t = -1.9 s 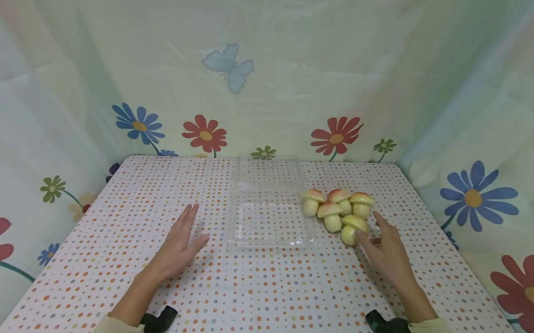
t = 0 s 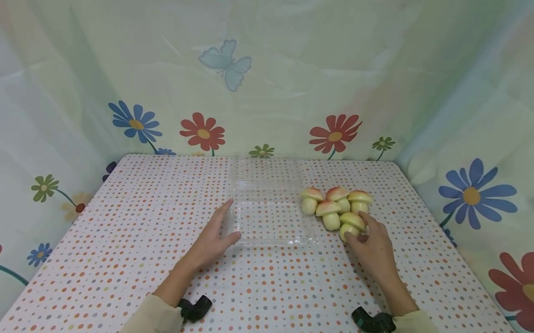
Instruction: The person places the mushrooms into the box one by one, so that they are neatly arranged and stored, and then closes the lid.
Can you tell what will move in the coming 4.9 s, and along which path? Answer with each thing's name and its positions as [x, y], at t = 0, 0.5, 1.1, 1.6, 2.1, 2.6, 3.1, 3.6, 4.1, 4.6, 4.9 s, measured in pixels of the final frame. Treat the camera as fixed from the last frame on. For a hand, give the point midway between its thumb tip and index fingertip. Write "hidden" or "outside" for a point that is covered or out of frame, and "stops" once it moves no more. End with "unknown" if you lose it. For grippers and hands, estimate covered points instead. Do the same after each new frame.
toy mushroom with yellow-red cap: [351, 226] [355, 224] [357, 219] [354, 215] [346, 210] [337, 206] [327, 202] [313, 198] [306, 194] [300, 193] [294, 192]
right hand: [367, 223] [372, 221] [373, 216] [371, 212] [362, 207] [353, 204] [342, 199] [328, 194] [320, 192] [313, 191] [308, 189]

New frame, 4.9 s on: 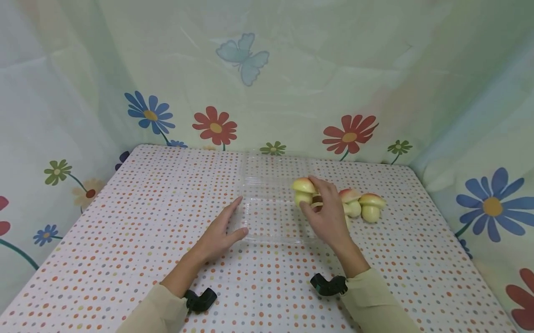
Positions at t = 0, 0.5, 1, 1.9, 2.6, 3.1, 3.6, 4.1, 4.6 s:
toy mushroom with yellow-red cap: [304, 191] [294, 187] [288, 187] [270, 190] [260, 196] [255, 199] stops
right hand: [318, 189] [308, 184] [301, 185] [281, 189] [270, 195] [266, 197] stops

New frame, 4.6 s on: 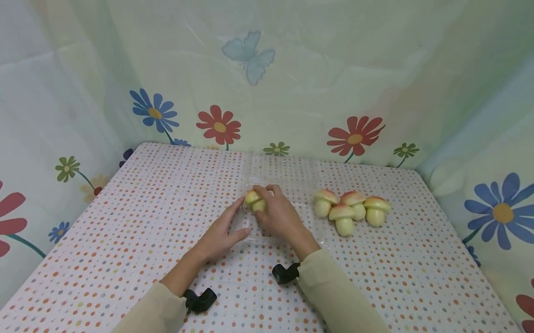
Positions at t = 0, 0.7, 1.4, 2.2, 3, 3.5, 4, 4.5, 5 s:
right hand: [267, 198] [270, 194] [279, 195] [289, 194] [306, 190] [321, 188] [337, 190] [347, 196] [350, 207]

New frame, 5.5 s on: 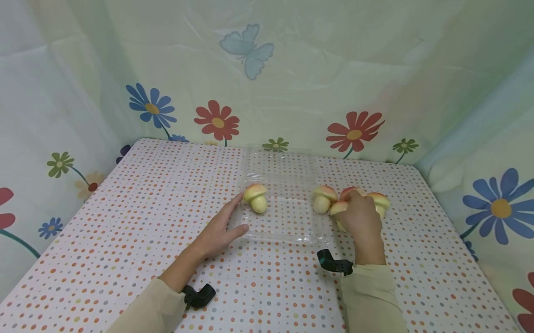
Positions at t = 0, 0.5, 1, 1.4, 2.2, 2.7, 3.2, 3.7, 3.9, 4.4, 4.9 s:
toy mushroom with red-topped cap: [342, 214] [342, 214] [344, 210] [346, 205] [346, 193] [341, 187] [332, 185] [321, 184] [316, 183] [305, 185] [289, 189]
right hand: [351, 207] [353, 207] [357, 204] [359, 200] [360, 188] [354, 181] [346, 181] [335, 179] [330, 180] [316, 182] [301, 186]

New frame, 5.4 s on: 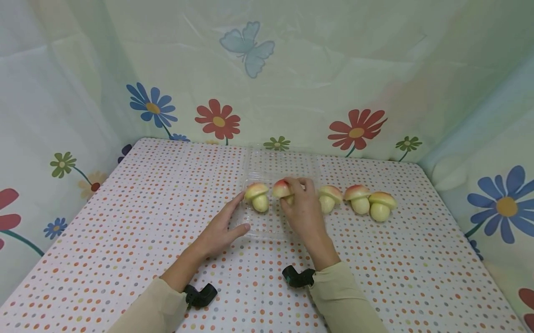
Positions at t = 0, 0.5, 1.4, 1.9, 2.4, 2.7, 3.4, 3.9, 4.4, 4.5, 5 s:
right hand: [296, 189] [293, 191] [290, 192] [288, 192] [287, 192] [288, 192] [302, 185] [309, 182] [319, 178] [321, 177] [330, 176]

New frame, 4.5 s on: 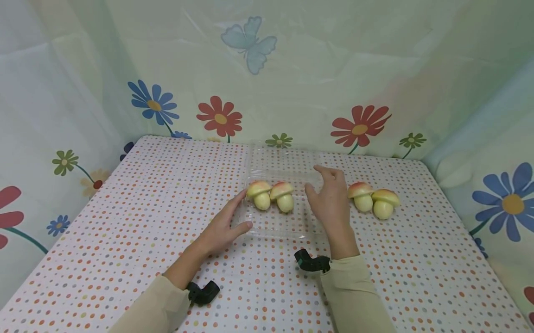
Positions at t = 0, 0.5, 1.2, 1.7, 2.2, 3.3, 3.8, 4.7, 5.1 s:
right hand: [323, 175] [333, 174] [344, 178] [346, 183] [348, 188] [349, 191] [349, 191] [353, 186] [355, 184]

